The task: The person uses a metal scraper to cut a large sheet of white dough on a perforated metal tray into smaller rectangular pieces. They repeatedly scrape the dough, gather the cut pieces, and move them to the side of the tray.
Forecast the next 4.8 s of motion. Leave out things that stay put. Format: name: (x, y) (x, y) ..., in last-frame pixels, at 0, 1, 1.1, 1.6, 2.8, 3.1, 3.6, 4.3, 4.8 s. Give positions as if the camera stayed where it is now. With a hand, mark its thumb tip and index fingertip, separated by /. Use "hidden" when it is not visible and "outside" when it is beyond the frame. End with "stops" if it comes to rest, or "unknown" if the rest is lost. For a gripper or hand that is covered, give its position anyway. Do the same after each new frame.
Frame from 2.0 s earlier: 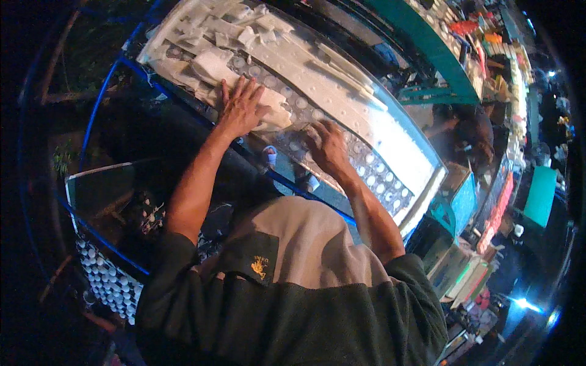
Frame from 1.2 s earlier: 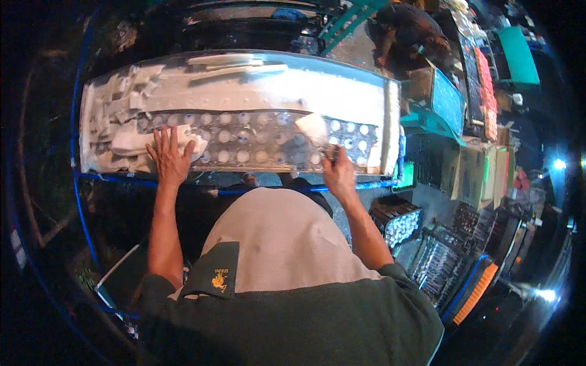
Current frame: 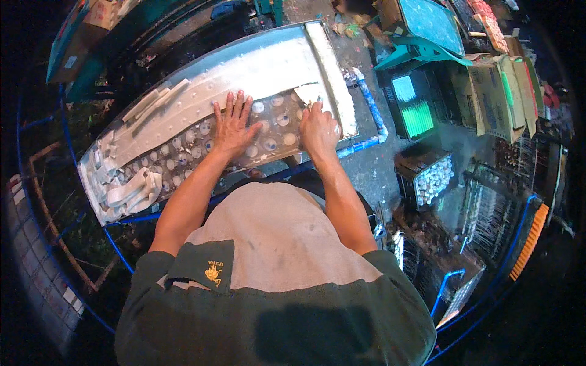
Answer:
metal scraper: (309, 96) (300, 100) (298, 97) (237, 111) (180, 134) (161, 149) (132, 168) (111, 180) (111, 182)
left hand: (258, 123)/(248, 97) (250, 125)/(236, 101) (246, 124)/(230, 101) (212, 138)/(190, 125) (174, 143)/(158, 137) (164, 151)/(151, 147) (152, 169)/(142, 168) (119, 166)/(111, 164) (112, 180)/(109, 179)
right hand: (306, 111)/(318, 110) (311, 97)/(312, 93) (311, 98)/(312, 91) (264, 114)/(255, 103) (212, 130)/(203, 122) (191, 143)/(182, 135) (158, 158)/(151, 150) (137, 169)/(130, 166) (133, 170)/(126, 165)

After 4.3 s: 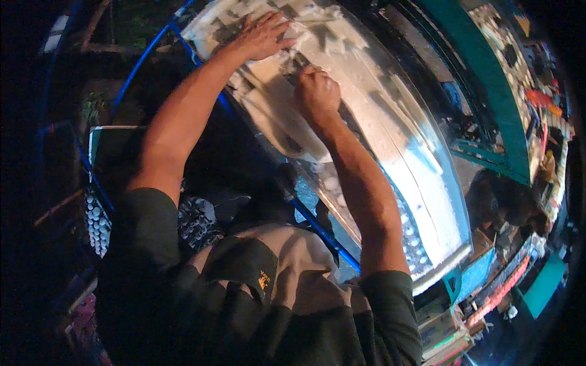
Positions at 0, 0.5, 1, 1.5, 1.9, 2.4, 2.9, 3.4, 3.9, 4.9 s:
metal scraper: (298, 62) (289, 55) (278, 49) (277, 40) (269, 31) (260, 26) (262, 26) hidden hidden (340, 148)
left hand: (290, 42)/(286, 23) (267, 35)/(262, 25) (254, 43)/(244, 27) (265, 14)/outside (258, 19)/(262, 7) (247, 8)/outside (252, 9)/outside (251, 14)/(258, 1) (254, 24)/(256, 14) (304, 57)/(300, 30)
right hand: (306, 86)/(307, 74) (296, 71)/(300, 58) (285, 65)/(286, 55) (278, 55)/(279, 44) (280, 51)/(280, 42) (269, 47)/(270, 41) (271, 46)/(268, 31) (265, 28)/(271, 28) (266, 28)/(271, 18) (364, 172)/(350, 178)

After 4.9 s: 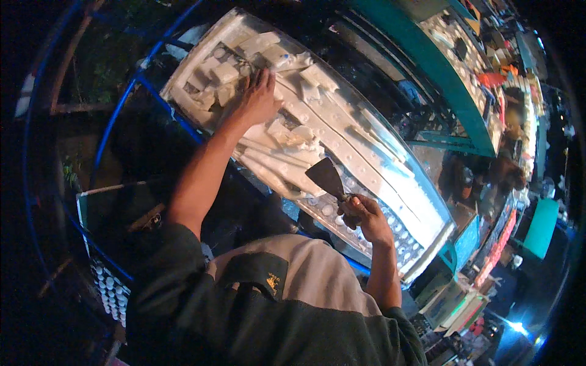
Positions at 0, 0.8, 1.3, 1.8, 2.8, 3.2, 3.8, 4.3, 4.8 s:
metal scraper: (330, 181) (360, 217) (388, 240) (396, 232) (396, 239) (393, 237) (386, 241) (387, 238) (387, 235)
long white dough strip: (346, 156) (355, 170) (366, 174) (396, 217) (356, 195) (348, 186) (349, 188) (342, 183) (358, 206)
left hand: (281, 101)/(273, 75) (279, 118)/(287, 99) (293, 101)/(304, 94) (368, 209)/(378, 200) (361, 219)/(376, 203) (360, 216)/(371, 206) (366, 217)/(374, 210) (363, 215)/(373, 208) (362, 229)/(368, 225)
right hand: (354, 197)/(342, 203) (359, 237)/(364, 231) (372, 254)/(377, 247) (379, 244)/(380, 240) (402, 249)/(400, 246) (403, 241)/(402, 244) (395, 248)/(392, 250) (385, 236)/(386, 234) (394, 247)/(390, 249)

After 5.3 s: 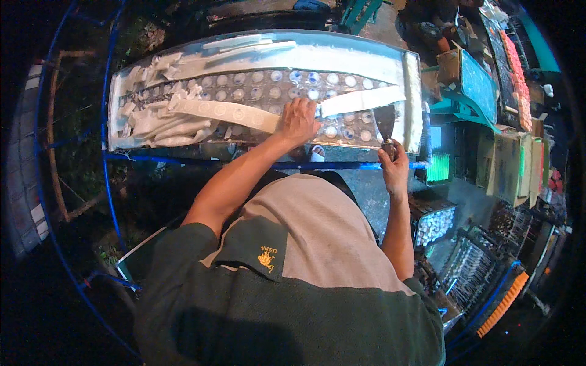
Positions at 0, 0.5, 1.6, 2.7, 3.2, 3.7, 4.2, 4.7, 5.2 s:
metal scraper: (385, 126) (371, 127) (354, 101) outside (382, 105) (390, 99) (386, 98) (390, 103) (373, 90)
short white dough strip: (361, 100) (367, 101) (368, 100) (374, 115) (353, 134) (345, 143) stops
left hand: (318, 125)/(315, 106) (311, 121)/(310, 107) (317, 122)/(322, 113) (348, 128)/(345, 121) (327, 134)/(337, 120) (362, 120)/(366, 95) (360, 118)/(364, 91) (363, 122)/(365, 94) (361, 121)/(358, 93)
right hand: (380, 150)/(387, 140) (376, 151)/(381, 137) (376, 105)/(372, 94) outside (382, 127)/(390, 117) (386, 115)/(395, 114) (384, 106)/(392, 105) (392, 119)/(398, 114) (386, 105)/(385, 92)

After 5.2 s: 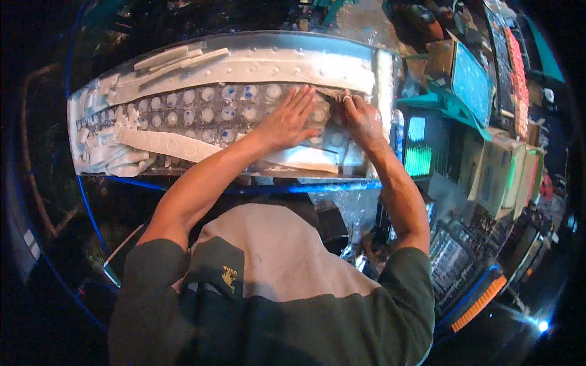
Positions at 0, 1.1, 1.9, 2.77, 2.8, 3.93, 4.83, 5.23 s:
metal scraper: (331, 94) (281, 88) (240, 86) (178, 96) (173, 99) (123, 105) (120, 117) (118, 103)
left hand: (313, 135)/(311, 100) (179, 108)/(163, 94) (163, 106)/(149, 94) (135, 112)/(128, 103) (132, 112)/(125, 103) (104, 78)/(100, 73) (112, 89)/(105, 77) (148, 123)/(138, 96)
right hand: (347, 112)/(347, 96) (291, 97)/(297, 82) (258, 99)/(261, 85) (196, 104)/(187, 94) (190, 104)/(182, 94) (133, 109)/(130, 99) (126, 126)/(126, 117) (120, 113)/(125, 101)

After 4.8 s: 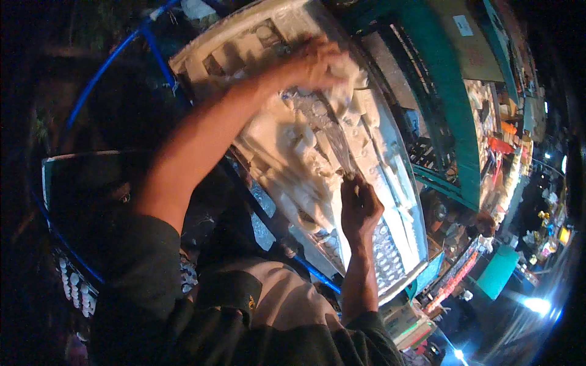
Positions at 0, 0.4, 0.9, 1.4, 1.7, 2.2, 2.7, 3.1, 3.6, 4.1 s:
metal scraper: (342, 156) (377, 172) (338, 99) (321, 78) (311, 66) (316, 116) (320, 179) (340, 252) (387, 264) (388, 270)
long dimpled dough strip: (385, 188) (385, 188) (385, 188) (385, 188) (385, 188) (385, 188) (385, 188) (376, 202) (381, 218) (399, 273)
bunch of thin dough offcuts: (401, 178) (401, 178) (401, 178) (401, 178) (401, 178) (401, 178) (401, 178) (396, 187) (384, 202) (366, 205)
left hand: (341, 86)/(344, 56) (353, 203)/(358, 155) (329, 155)/(314, 110) (315, 106)/(326, 86) (285, 52)/(295, 30) (284, 46)/(282, 46) (315, 137)/(320, 125) (385, 179)/(400, 160) (372, 205)/(382, 176) (347, 255)/(356, 234)
right hand: (346, 183)/(354, 174) (378, 194)/(383, 185) (352, 122)/(358, 123) (324, 91)/(329, 78) (315, 77)/(327, 81) (291, 42)/(301, 39) (319, 177)/(322, 185) (347, 263)/(341, 254) (383, 279)/(381, 275) (380, 279)/(379, 280)

